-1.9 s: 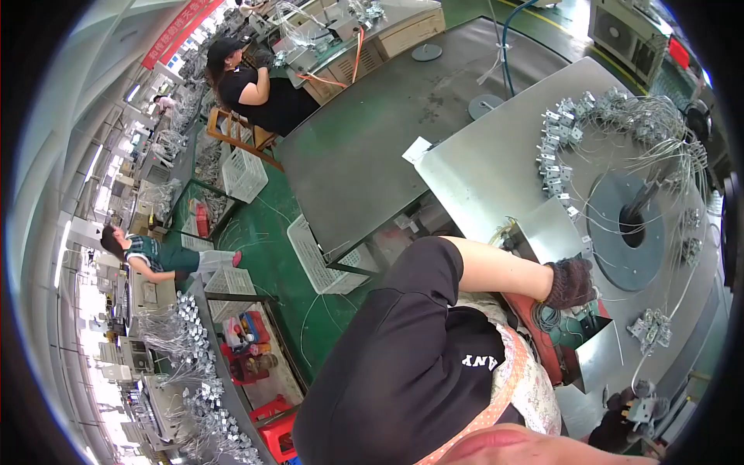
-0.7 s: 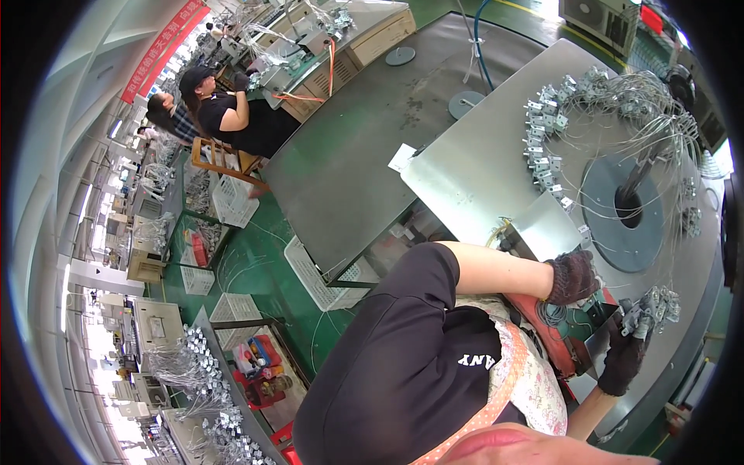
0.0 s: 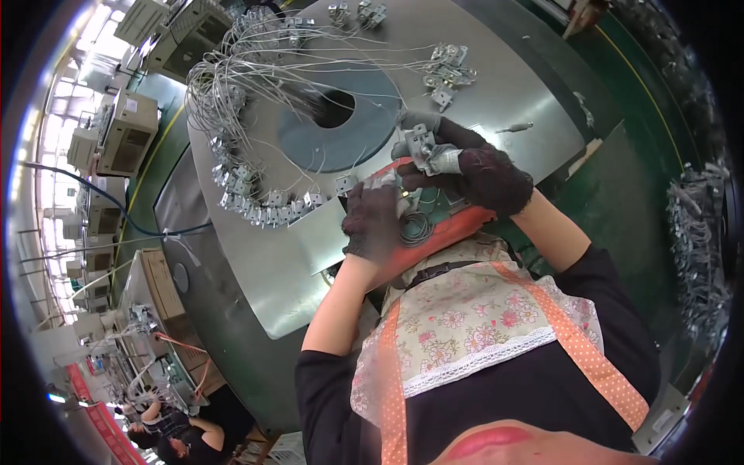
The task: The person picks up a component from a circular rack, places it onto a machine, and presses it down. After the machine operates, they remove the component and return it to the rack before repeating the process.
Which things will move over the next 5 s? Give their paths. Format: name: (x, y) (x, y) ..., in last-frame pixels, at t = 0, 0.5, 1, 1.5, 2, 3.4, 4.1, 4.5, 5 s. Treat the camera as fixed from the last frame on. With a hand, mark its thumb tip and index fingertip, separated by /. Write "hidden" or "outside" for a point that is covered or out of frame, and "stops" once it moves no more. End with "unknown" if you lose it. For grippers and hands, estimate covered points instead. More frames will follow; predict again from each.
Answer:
metal thermostat with capillary tube: (406, 202) (405, 195) (403, 203) (403, 203) (405, 196) (333, 179) (331, 188) stops
metal thermostat with capillary tube: (422, 146) (432, 144) (412, 147) (417, 155) (426, 154) (408, 183) (389, 200) (404, 206) (405, 198)
left hand: (408, 202)/(400, 178) (397, 200)/(389, 175) (396, 205)/(390, 185) (399, 203)/(395, 185) (400, 201)/(391, 183) (369, 167)/(364, 154) (350, 184)/(344, 175) (402, 208)/(396, 189) (402, 208)/(388, 181)
right hand: (467, 150)/(407, 121) (434, 155)/(414, 126) (455, 149)/(401, 124) (431, 170)/(400, 132) (439, 168)/(411, 135) (420, 205)/(400, 165) (404, 202)/(388, 187) (408, 207)/(378, 182) (458, 95)/(454, 77)

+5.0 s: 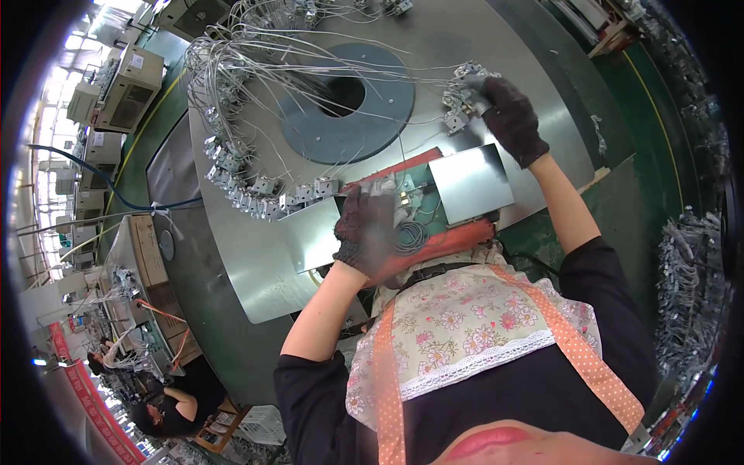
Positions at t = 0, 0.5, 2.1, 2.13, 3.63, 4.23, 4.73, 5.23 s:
metal thermostat with capillary tube: hidden hidden (447, 70) (448, 70) (609, 209) (436, 160) (447, 164) (447, 160)
metal thermostat with capillary tube: (456, 120) (451, 96) (453, 138) stops
right hand: (482, 103)/(481, 83) (435, 104)/(447, 71) (453, 86)/(445, 66) (454, 85)/(447, 65) (638, 209)/(590, 156) (460, 161)/(426, 134) (460, 182)/(433, 139) (458, 179)/(434, 137)

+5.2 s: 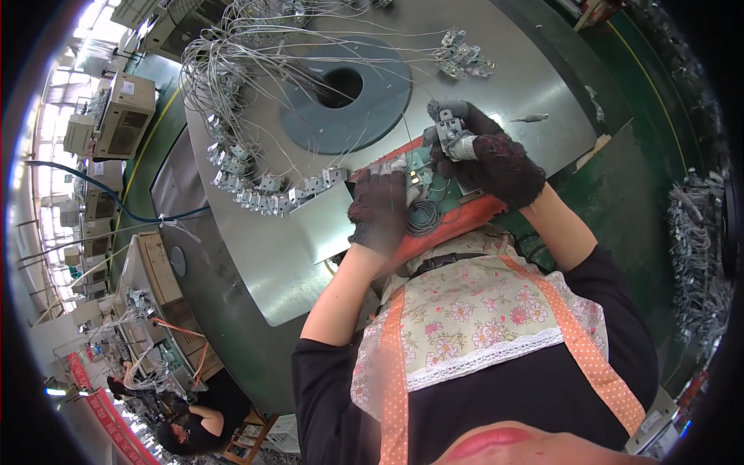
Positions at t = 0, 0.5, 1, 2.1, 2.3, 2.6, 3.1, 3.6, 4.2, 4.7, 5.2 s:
metal thermostat with capillary tube: (415, 180) (415, 182) (408, 180) hidden hidden (321, 182) stops
metal thermostat with capillary tube: (450, 131) (447, 133) (478, 129) (395, 183) (396, 187) (413, 197) (414, 184) stops
metal thermostat with capillary tube: hidden hidden hidden hidden hidden (484, 99) (484, 99) (484, 105) (575, 65) (571, 178) (443, 125)
left hand: (413, 189)/(399, 164) (412, 188)/(400, 163) (419, 178)/(405, 159) (343, 162)/(335, 159) (381, 186)/(368, 172) (415, 201)/(411, 176) (409, 195)/(397, 164) stops
right hand: (463, 146)/(434, 111) (460, 146)/(432, 112) (486, 143)/(466, 115) (415, 183)/(400, 171) (409, 193)/(386, 163) (414, 199)/(386, 167) (488, 105)/(489, 73) (500, 113)/(494, 87) (582, 83)/(563, 64) (566, 138)/(516, 132) (450, 99)/(414, 106)

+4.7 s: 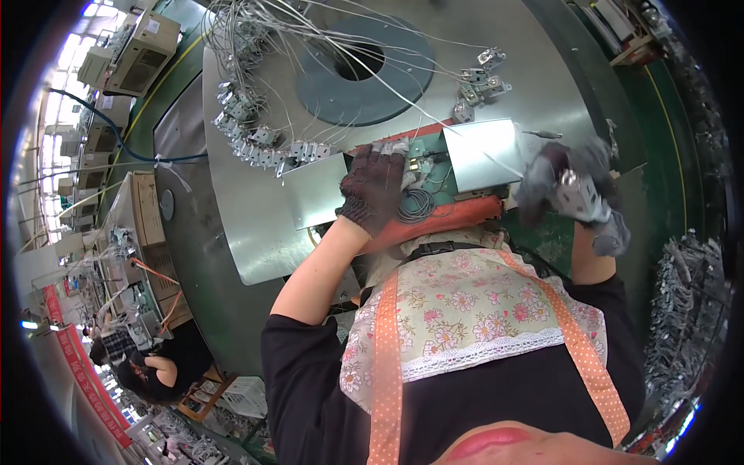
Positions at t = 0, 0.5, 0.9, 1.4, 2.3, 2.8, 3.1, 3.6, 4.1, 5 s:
metal thermostat with capillary tube: (415, 169) (412, 169) (412, 168) (417, 168) (409, 160) (298, 138) (309, 140) (336, 146) stops
metal thermostat with capillary tube: (574, 195) (455, 115) (463, 110) (480, 114) (511, 113) (394, 164) (395, 162) (412, 181) (416, 167) (410, 168)
metal thermostat with capillary tube: hidden hidden hidden hidden hidden hidden hidden (490, 88) (492, 88) (530, 88)
left hand: (406, 174)/(400, 145) (410, 178)/(400, 148) (409, 179)/(399, 148) (409, 176)/(401, 150) (420, 168)/(418, 147) (321, 138)/(318, 131) (340, 134)/(335, 129) (408, 183)/(408, 160) (411, 179)/(399, 148) (410, 176)/(397, 144)
right hand: (577, 156)/(528, 138) (468, 91)/(430, 91) (477, 128)/(442, 83) (484, 131)/(464, 98) (512, 126)/(490, 101) (417, 173)/(401, 158) (414, 170)/(404, 155) (415, 188)/(397, 152) (495, 90)/(493, 70) (522, 98)/(514, 75)

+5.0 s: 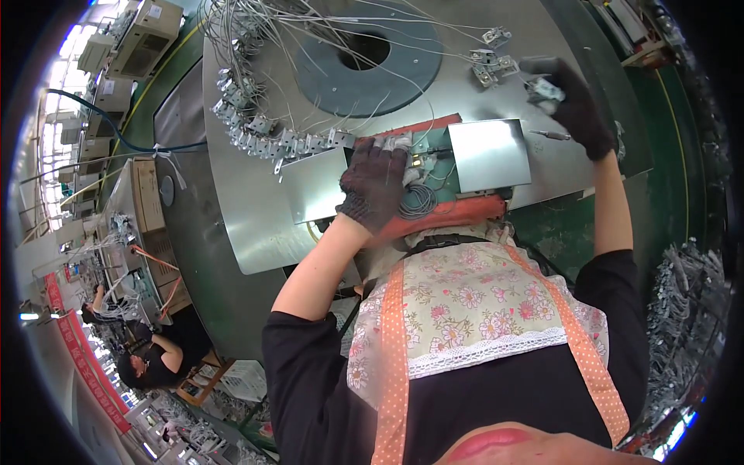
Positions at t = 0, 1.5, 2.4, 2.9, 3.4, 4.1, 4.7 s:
metal thermostat with capillary tube: (415, 164) (418, 162) (411, 157) (418, 160) (310, 126) (316, 145) (316, 145)
metal thermostat with capillary tube: (545, 92) (472, 137) (498, 122) (482, 126) (395, 163) (405, 177) (419, 163)
metal thermostat with capillary tube: hidden hidden hidden hidden (487, 105) (487, 105) (496, 92)
left hand: (415, 172)/(402, 138) (412, 170)/(405, 139) (423, 158)/(408, 137) (430, 170)/(424, 140) (336, 127)/(330, 123) (408, 178)/(413, 158) (408, 169)/(405, 140)
right hand: (536, 101)/(529, 76) (475, 157)/(442, 105) (518, 135)/(489, 104) (496, 150)/(482, 109) (416, 165)/(409, 158) (416, 182)/(396, 135) (509, 106)/(496, 86)

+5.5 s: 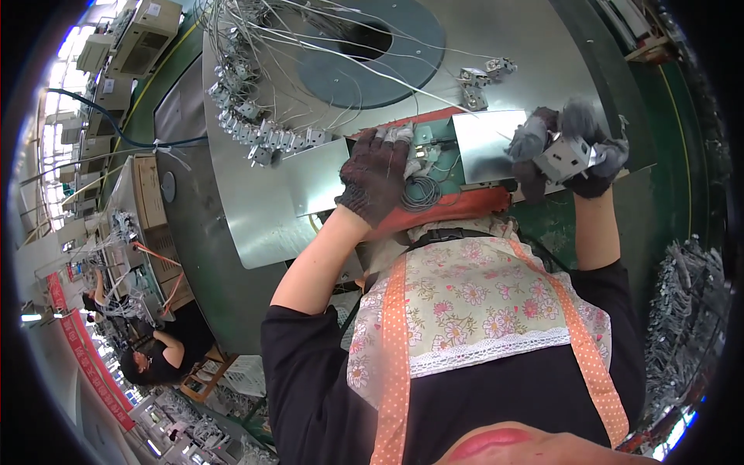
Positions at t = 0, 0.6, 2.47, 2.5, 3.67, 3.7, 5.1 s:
metal thermostat with capillary tube: (420, 156) (416, 156) (313, 121) (313, 122) (329, 129) stops
metal thermostat with capillary tube: (564, 158) (448, 120) (397, 152) (397, 153) (419, 155) stops
metal thermostat with capillary tube: (473, 78) (473, 78) (473, 78) (473, 78) (468, 81) (468, 82) (546, 109)
left hand: (406, 160)/(402, 131) (410, 165)/(403, 137) (343, 122)/(338, 111) (342, 122)/(336, 113) (417, 166)/(406, 135) (414, 166)/(406, 134) (404, 161)/(401, 138)
right hand: (618, 152)/(540, 99) (476, 111)/(429, 95) (421, 157)/(406, 145) (419, 156)/(406, 145) (485, 90)/(458, 61) (485, 91)/(458, 63) (569, 102)/(534, 73)

